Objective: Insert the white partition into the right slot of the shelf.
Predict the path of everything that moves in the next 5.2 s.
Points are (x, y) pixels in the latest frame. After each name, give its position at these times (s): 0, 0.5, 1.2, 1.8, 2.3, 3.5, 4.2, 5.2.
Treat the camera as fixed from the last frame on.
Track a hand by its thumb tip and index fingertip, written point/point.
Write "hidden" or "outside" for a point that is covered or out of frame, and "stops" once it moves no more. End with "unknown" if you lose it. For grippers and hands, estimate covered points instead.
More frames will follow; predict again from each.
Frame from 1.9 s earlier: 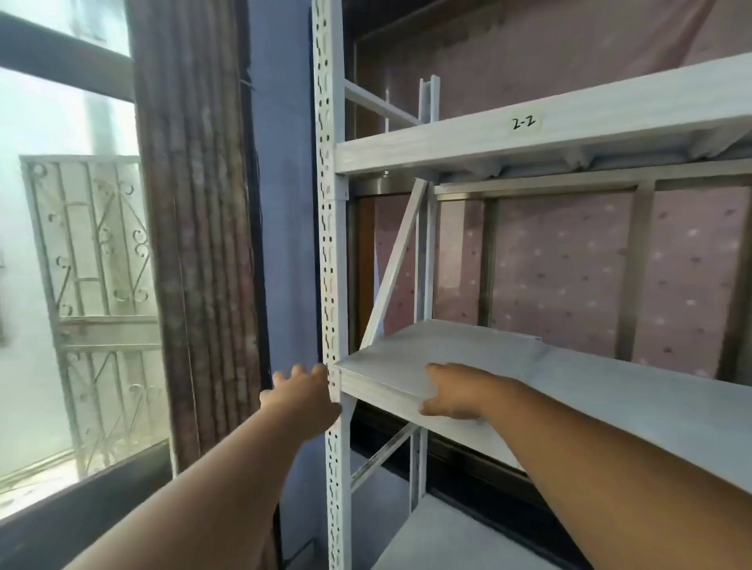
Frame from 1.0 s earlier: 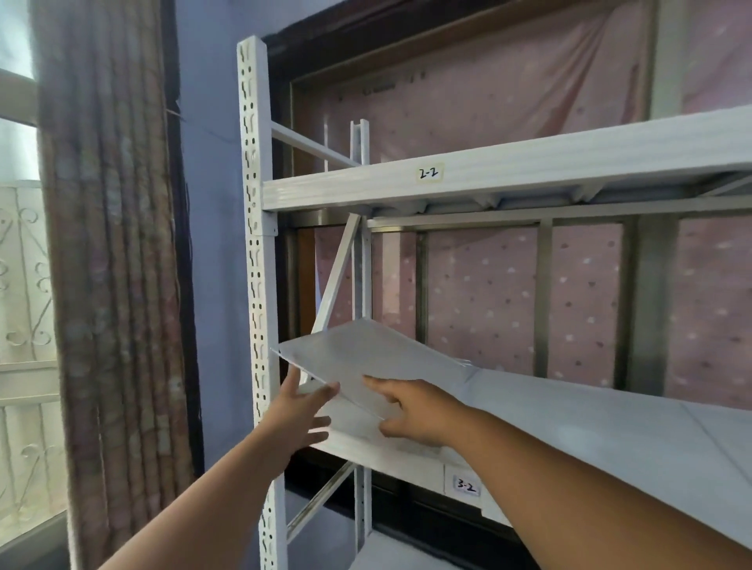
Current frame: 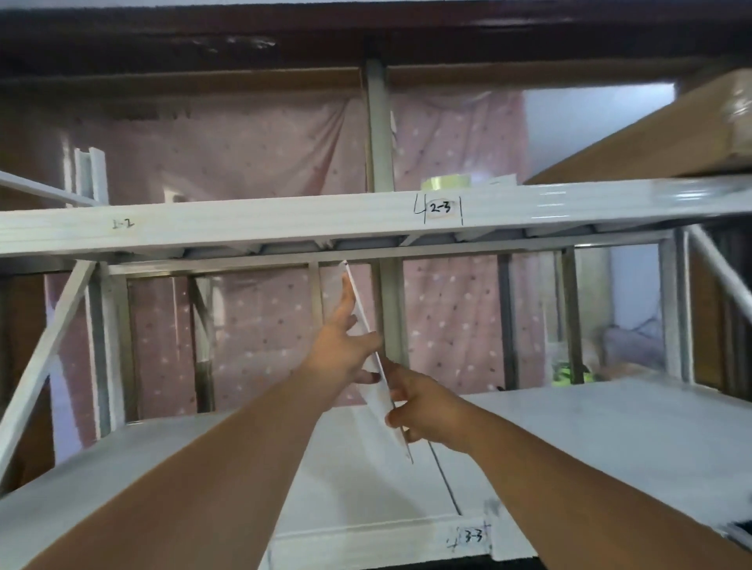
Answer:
translucent white partition: (374, 364) (556, 360) (715, 356) (727, 349) (730, 350) (711, 350) (696, 349) (696, 349)
left hand: (380, 340)/(349, 283) (586, 332)/(545, 273) outside/(739, 264) outside/(749, 262) outside outside/(751, 292) (635, 348)/(594, 314) (232, 398)/(212, 371)
right hand: (389, 424)/(370, 355) (601, 419)/(568, 374) outside outside outside outside outside (335, 397)/(345, 354)

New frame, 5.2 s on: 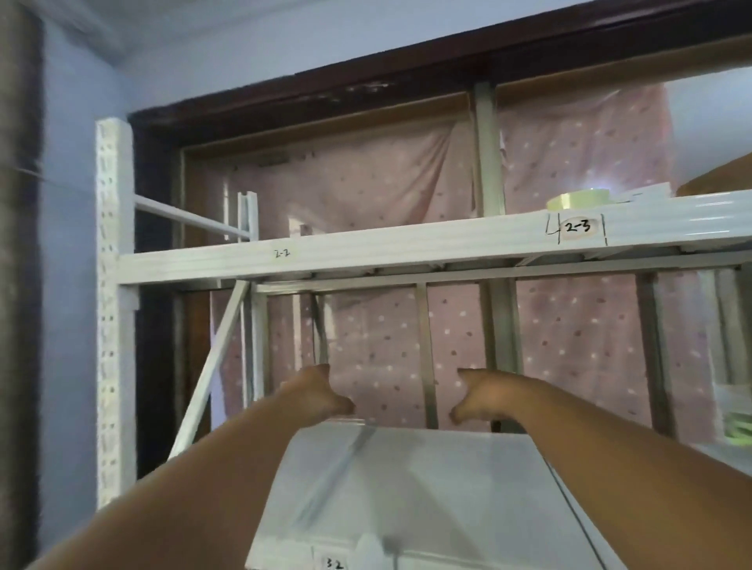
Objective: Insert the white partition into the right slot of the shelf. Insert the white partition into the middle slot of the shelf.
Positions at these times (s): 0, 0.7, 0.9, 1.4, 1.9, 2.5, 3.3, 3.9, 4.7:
translucent white partition: (300, 464) (300, 464) (300, 464) (266, 459) (335, 406) (526, 390) (605, 409) (613, 408) (606, 414)
left hand: (356, 409)/(338, 382) (119, 521)/(80, 484) (104, 543)/(57, 503) (180, 478)/(147, 497) (310, 397)/(294, 364) (559, 377)/(522, 301) (668, 404)/(627, 302) (670, 407)/(632, 306) (682, 415)/(632, 310)
right hand: (452, 421)/(459, 377) (199, 536)/(231, 467) (205, 549)/(222, 482) (225, 500)/(231, 455) (333, 445)/(317, 379) (557, 459)/(531, 382) (666, 496)/(630, 410) (662, 496)/(632, 406) (651, 504)/(636, 418)

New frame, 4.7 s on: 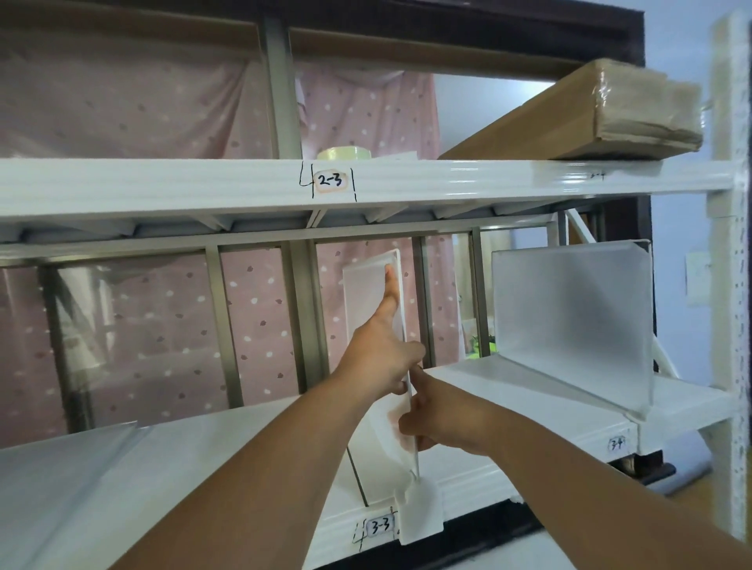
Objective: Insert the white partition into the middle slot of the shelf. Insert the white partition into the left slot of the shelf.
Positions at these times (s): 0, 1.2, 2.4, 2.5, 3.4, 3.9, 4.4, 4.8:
translucent white partition: (378, 358) (379, 372) (343, 375) stops
translucent white partition: (47, 482) (47, 482) (47, 482) (47, 482) (47, 482) outside outside outside
right hand: (396, 429)/(393, 359) (402, 440)/(387, 380) (312, 332)/(327, 251) (278, 342)/(292, 264) outside outside outside outside

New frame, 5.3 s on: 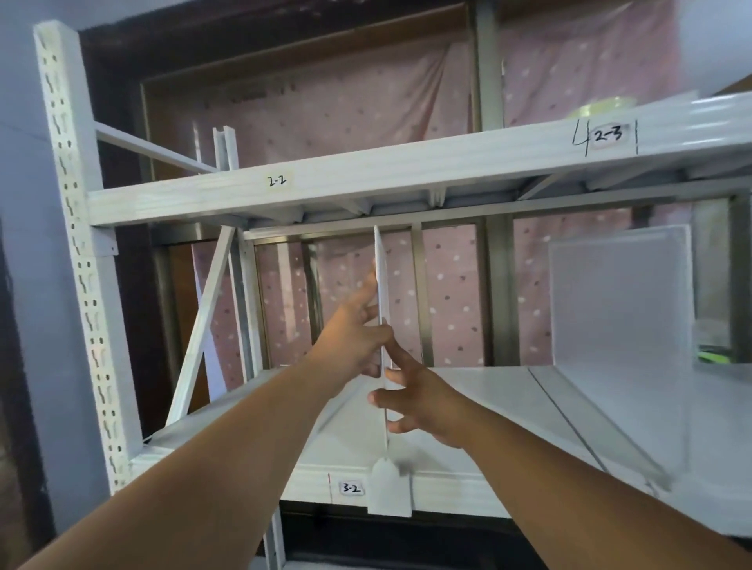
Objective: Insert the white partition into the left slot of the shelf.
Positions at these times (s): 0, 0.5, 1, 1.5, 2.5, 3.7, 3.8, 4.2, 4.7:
translucent white partition: (383, 335) (379, 343) (380, 344) (388, 342) (390, 350) (390, 338) (390, 338) (391, 336) (372, 337)
white partition clip: (389, 489) (389, 489) (389, 489) (389, 489) (389, 489) (389, 489) (389, 489) (387, 489) (362, 487)
left hand: (389, 335)/(380, 269) (390, 344)/(376, 276) (390, 351)/(384, 282) (396, 347)/(388, 281) (401, 360)/(400, 343) (377, 530)/(432, 535) (378, 516)/(433, 518) (399, 502)/(415, 487) (378, 505)/(388, 485)
right hand: (360, 394)/(382, 320) (371, 404)/(376, 338) (375, 406)/(372, 344) (379, 411)/(371, 355) (373, 426)/(385, 358) (408, 487)/(407, 430) (408, 488)/(407, 429) (407, 491)/(410, 430) (382, 488)/(418, 455)

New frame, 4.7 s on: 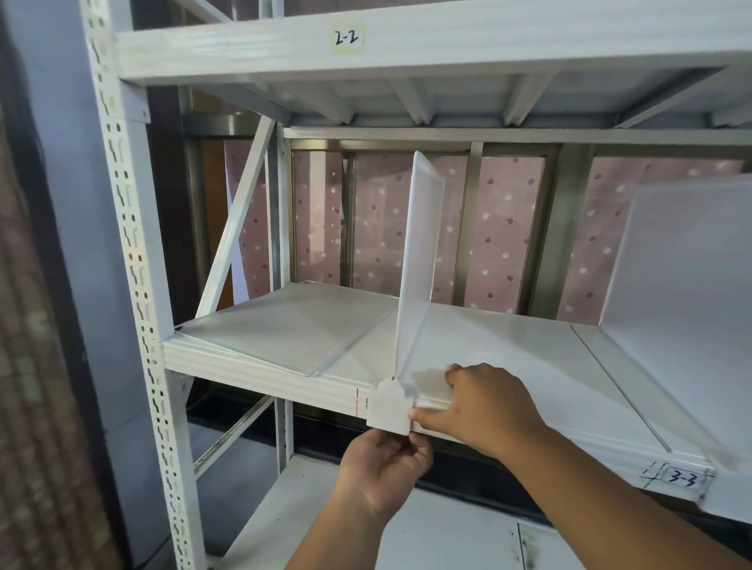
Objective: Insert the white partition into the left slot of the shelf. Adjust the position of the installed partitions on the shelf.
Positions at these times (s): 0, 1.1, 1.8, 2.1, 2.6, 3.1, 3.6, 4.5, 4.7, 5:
translucent white partition: (693, 306) (693, 306) (693, 306) (693, 306) (714, 291) (697, 288) (674, 287) (655, 290) stops
translucent white partition: (418, 261) (402, 255) (416, 266) (416, 266) (416, 266) (416, 266) (416, 266) (416, 266) (416, 266) hidden
white partition clip: (731, 491) (731, 491) (731, 491) (731, 491) (732, 488) (723, 486) (708, 483) stops
white partition clip: (390, 407) (370, 402) (391, 409) (391, 409) (391, 409) (391, 409) (391, 409) (391, 409) hidden hidden
left hand: (401, 426)/(414, 410) (370, 414)/(406, 419) (620, 493)/(681, 537) (632, 469)/(694, 492) (618, 458)/(706, 490) (628, 454)/(695, 484) (614, 458)/(686, 479) (641, 465)/(697, 496) (694, 498)/(750, 537) outside
right hand: (412, 411)/(449, 387) (407, 418)/(447, 375) outside outside outside/(744, 435) (741, 495)/(746, 439) (734, 498)/(745, 427) (727, 494)/(748, 431) outside outside

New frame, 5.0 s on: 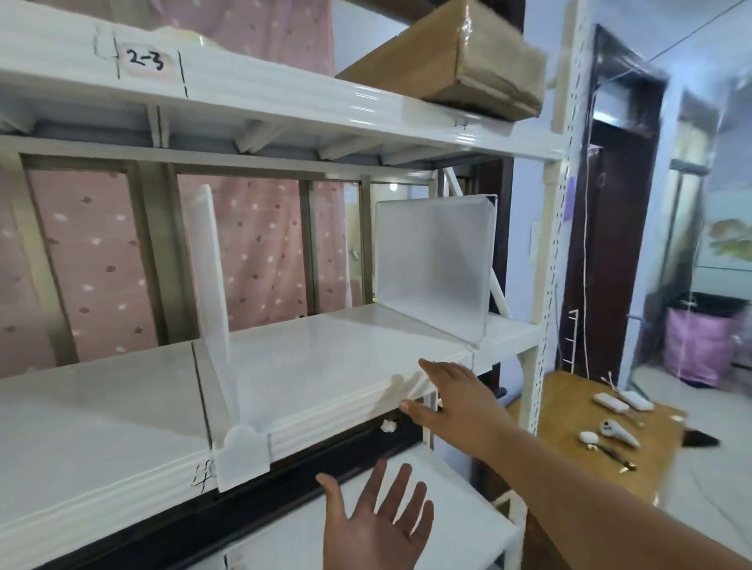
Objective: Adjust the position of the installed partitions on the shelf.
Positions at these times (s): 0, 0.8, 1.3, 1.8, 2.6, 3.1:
left hand: (333, 459)/(393, 459) (446, 374)/(478, 374) (443, 370)/(478, 365) (443, 367)/(475, 365) (441, 375)/(474, 370) (421, 395)/(434, 410)
right hand: (403, 400)/(421, 357) (492, 356)/(492, 321) (482, 349)/(476, 336) (478, 350)/(481, 340) (471, 351)/(479, 334) (466, 353)/(482, 344)

